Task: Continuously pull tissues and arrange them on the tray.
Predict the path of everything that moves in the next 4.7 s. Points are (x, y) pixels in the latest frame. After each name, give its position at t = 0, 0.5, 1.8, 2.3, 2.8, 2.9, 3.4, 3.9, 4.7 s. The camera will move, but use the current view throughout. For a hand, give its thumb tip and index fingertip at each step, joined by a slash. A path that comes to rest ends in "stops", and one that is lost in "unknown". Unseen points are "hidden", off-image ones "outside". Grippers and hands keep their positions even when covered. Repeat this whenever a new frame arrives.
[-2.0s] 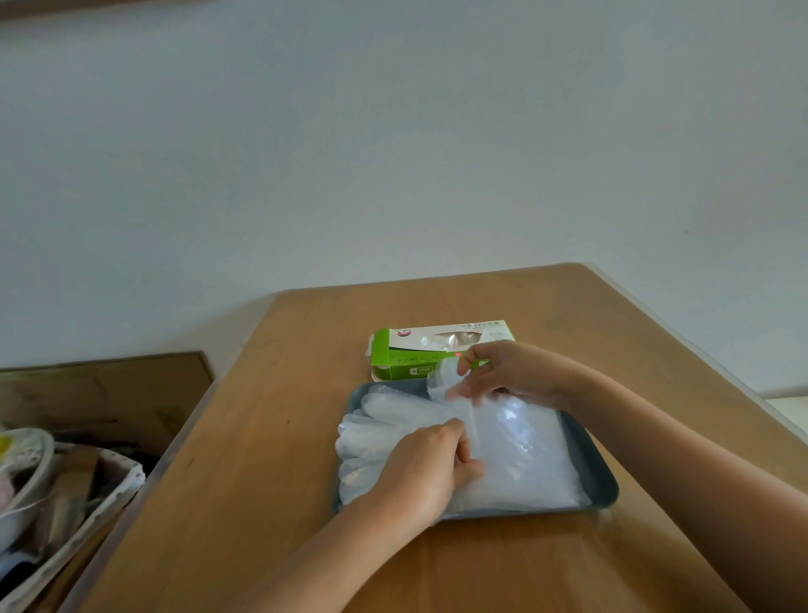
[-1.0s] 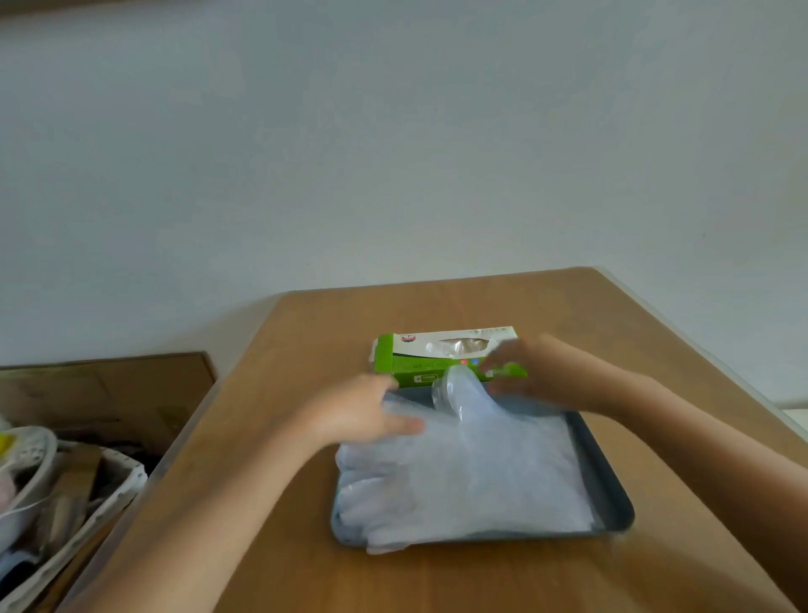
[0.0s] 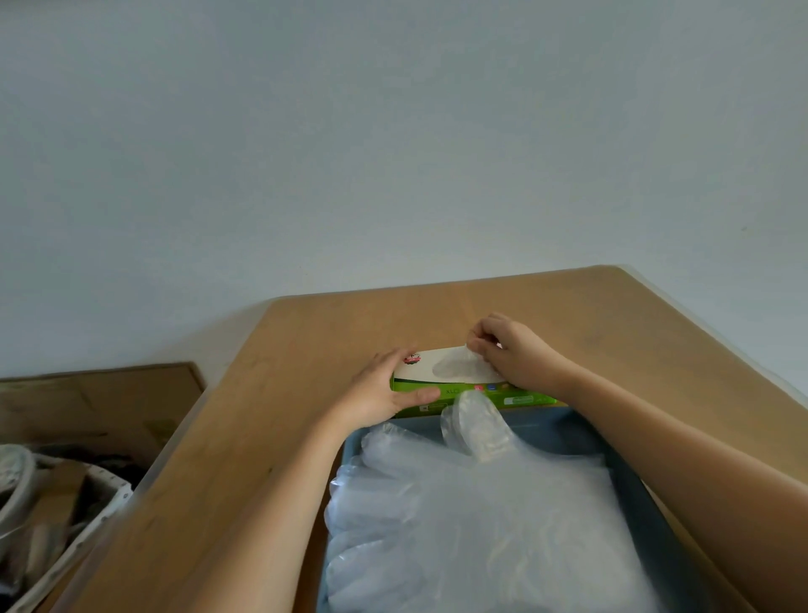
clear plastic glove: (465, 361) (476, 321) (517, 446) (557, 573) (454, 504) (461, 511) (512, 518) (483, 498) (469, 526)
left hand: (442, 391)/(419, 345) (444, 396)/(420, 345) (428, 406)/(416, 443) (497, 486)/(489, 475) (413, 433)/(407, 423) (407, 459)/(393, 446) (545, 523)/(538, 513) (540, 533)/(552, 495) (464, 433)/(441, 373)
right hand: (471, 342)/(475, 352) (494, 275)/(485, 294) (604, 372)/(574, 442) (528, 423)/(575, 470) (557, 454)/(571, 496) (567, 475)/(584, 517) (574, 502)/(596, 552) (550, 570)/(523, 498) (557, 494)/(538, 440)

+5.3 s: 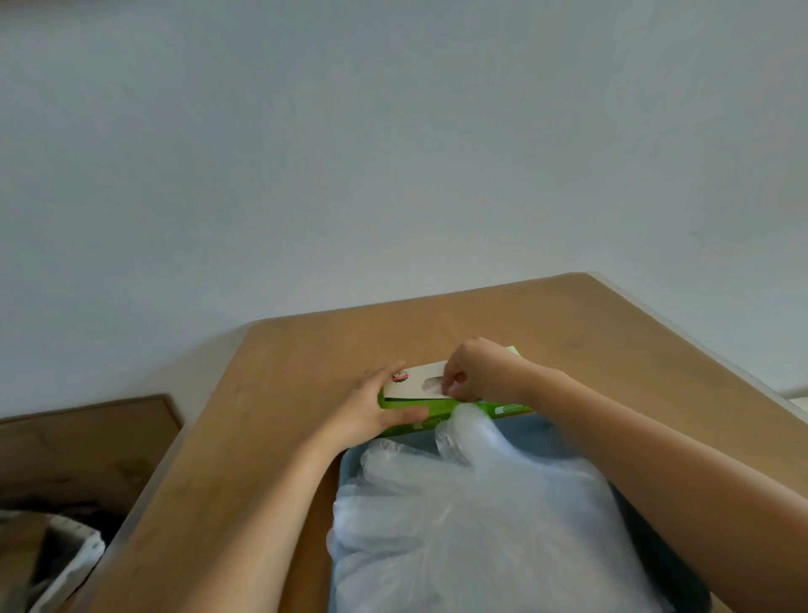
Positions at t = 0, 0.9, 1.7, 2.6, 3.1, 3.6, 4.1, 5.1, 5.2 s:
clear plastic glove: hidden (469, 339) (541, 480) (492, 474) (534, 496) (441, 445) (459, 506) (466, 486) (478, 497)
left hand: (434, 416)/(410, 362) (435, 421)/(410, 364) (502, 411)/(512, 421) (390, 421)/(321, 354) (451, 502)/(493, 547) (387, 413)/(393, 423) (427, 425)/(415, 435) (545, 557)/(513, 471) (520, 577)/(479, 471)
right hand: (452, 386)/(439, 386) (475, 311)/(474, 328) (546, 461)/(504, 467) (517, 431)/(516, 467) (514, 416)/(518, 482) (530, 392)/(518, 456) (569, 484)/(598, 515) (532, 549)/(507, 463) (536, 567)/(514, 469)

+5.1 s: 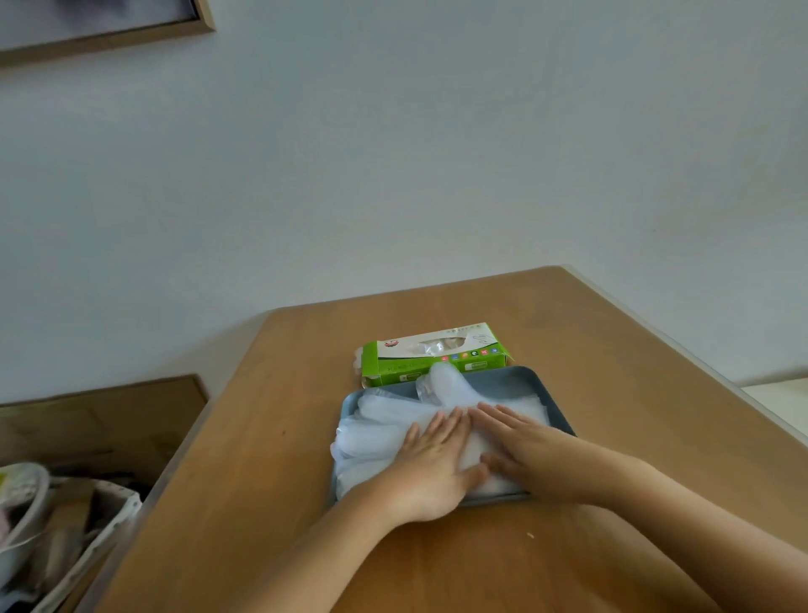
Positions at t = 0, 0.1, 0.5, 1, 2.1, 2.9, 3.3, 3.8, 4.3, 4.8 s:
clear plastic glove: (442, 430) (451, 438) (448, 452) stops
clear plastic glove: hidden hidden hidden hidden (477, 305) (498, 345) (493, 334) (514, 321) (545, 308) (483, 335)
clear plastic glove: hidden hidden hidden hidden hidden hidden (435, 319) (426, 331) (403, 327) (403, 327)
left hand: (488, 459)/(471, 406) (468, 470)/(446, 407) (386, 467)/(377, 396) (412, 361)/(397, 332) (411, 287)/(418, 305) (431, 302)/(444, 312) (420, 295)/(426, 305) (380, 321)/(383, 334) (541, 310)/(527, 273) (428, 342)/(456, 345)
right hand: (478, 452)/(466, 398) (480, 464)/(472, 404) (481, 456)/(468, 395) (412, 351)/(419, 343) (475, 221)/(474, 245) (493, 324)/(506, 324) (516, 296)/(509, 311) (543, 287)/(540, 304) (474, 271)/(497, 278) (514, 258)/(516, 279)

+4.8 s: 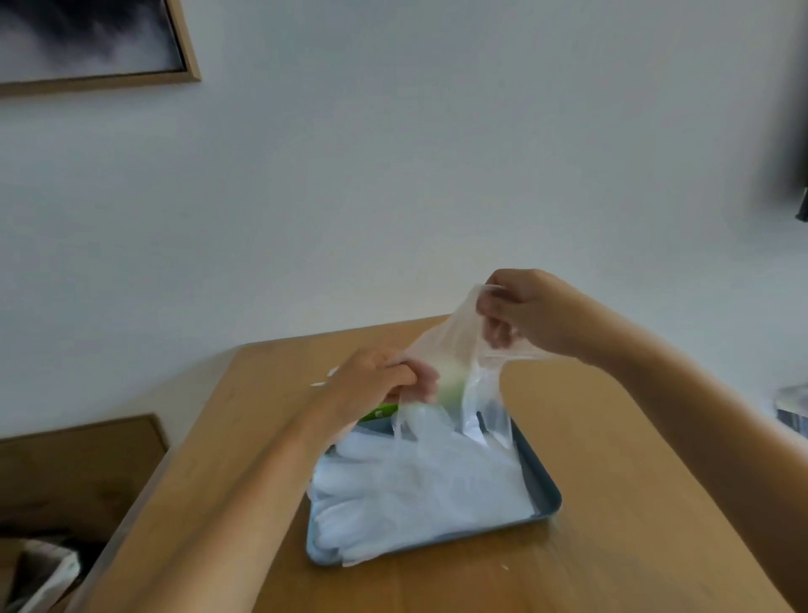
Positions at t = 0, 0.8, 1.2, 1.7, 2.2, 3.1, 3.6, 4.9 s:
clear plastic glove: (457, 373) (415, 478) (427, 481) (429, 473) (426, 484) stops
clear plastic glove: (385, 367) (385, 367) (385, 367) (385, 367) (395, 364) (398, 365) (400, 364) (478, 372)
left hand: (405, 379)/(432, 382) (387, 441)/(376, 443) (425, 431)/(432, 398) (458, 490)/(423, 429) (406, 400)/(389, 374) (399, 382)/(390, 383) (420, 377)/(420, 384) (440, 332)/(448, 347)
right hand: (483, 303)/(485, 322) (482, 425)/(492, 445) (482, 432)/(497, 452) (466, 485)/(441, 439) (429, 380)/(426, 352) (430, 375)/(429, 372) (428, 368)/(428, 368) (484, 344)/(481, 343)

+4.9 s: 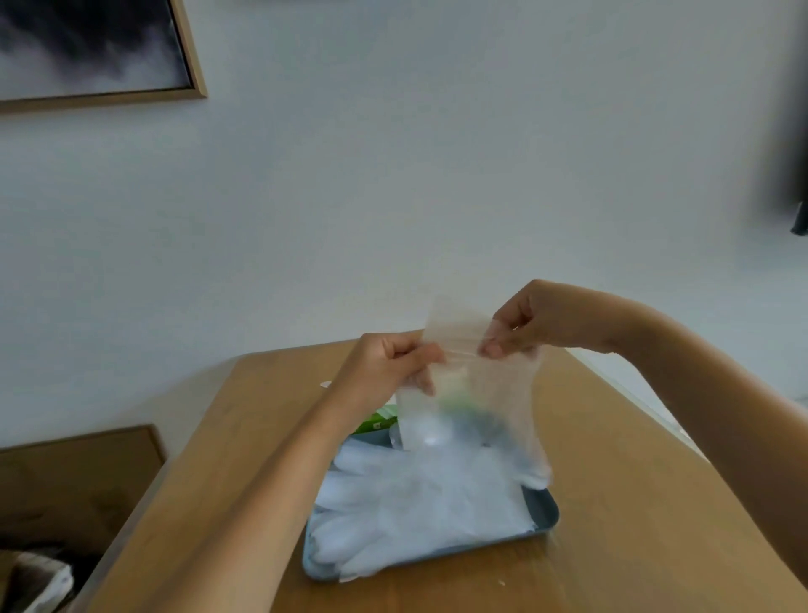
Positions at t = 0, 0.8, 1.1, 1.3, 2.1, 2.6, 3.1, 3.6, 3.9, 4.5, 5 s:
clear plastic glove: (473, 386) (392, 355) (418, 448) (422, 473) (424, 480) (420, 485) (414, 482) (419, 491) (422, 492) (409, 494) (423, 493)
left hand: (437, 345)/(445, 359) (318, 376)/(317, 380) (344, 503)/(352, 484) (327, 534)/(344, 520) (413, 458)/(401, 443) (403, 470)/(361, 455) (408, 415)/(408, 413) (410, 526)/(422, 479) (441, 535)/(443, 473) (398, 498)/(353, 548) (411, 547)/(409, 454)
right hand: (481, 357)/(477, 356) (461, 345)/(457, 348) (502, 427)/(479, 437) (504, 448)/(488, 467) (482, 462)/(503, 487) (429, 495)/(418, 441) (436, 532)/(429, 453) (434, 542)/(430, 450) (437, 541)/(430, 449) (435, 540)/(430, 451) (457, 538)/(439, 451)

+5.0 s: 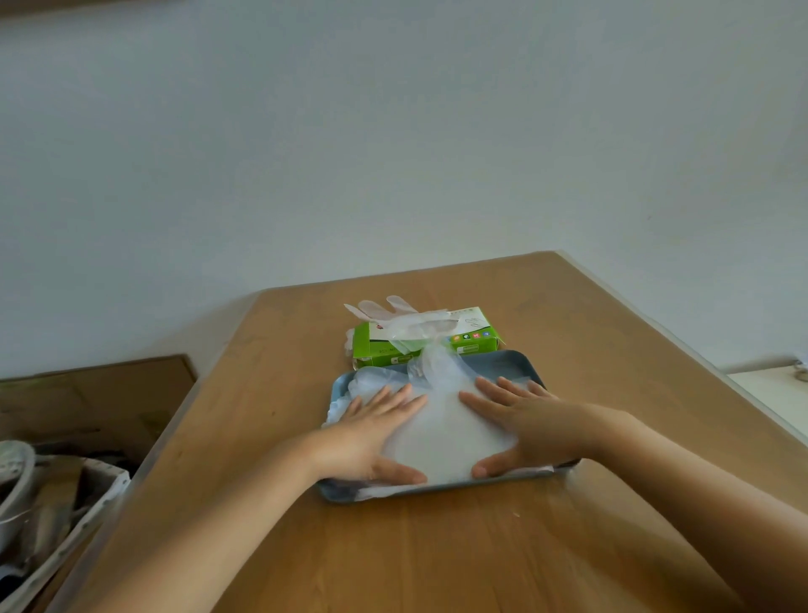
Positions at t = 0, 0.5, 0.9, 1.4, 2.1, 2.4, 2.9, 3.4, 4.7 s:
clear plastic glove: (409, 325) (409, 325) (387, 314) (380, 315) (388, 293) (377, 285) (422, 398) (437, 424) (439, 420)
left hand: (425, 477)/(426, 389) (400, 341)/(388, 309) (387, 345)/(385, 324) (379, 350)/(366, 316) (389, 294)/(343, 289) (329, 286)/(330, 287) (364, 433)/(369, 434) (384, 438)/(393, 443) (460, 455)/(445, 438)
right hand: (472, 472)/(458, 387) (395, 367)/(400, 330) (421, 324)/(411, 331) (403, 333)/(398, 336) (412, 241)/(416, 236) (432, 259)/(446, 261) (483, 417)/(490, 419) (504, 437)/(503, 437) (473, 442)/(461, 392)

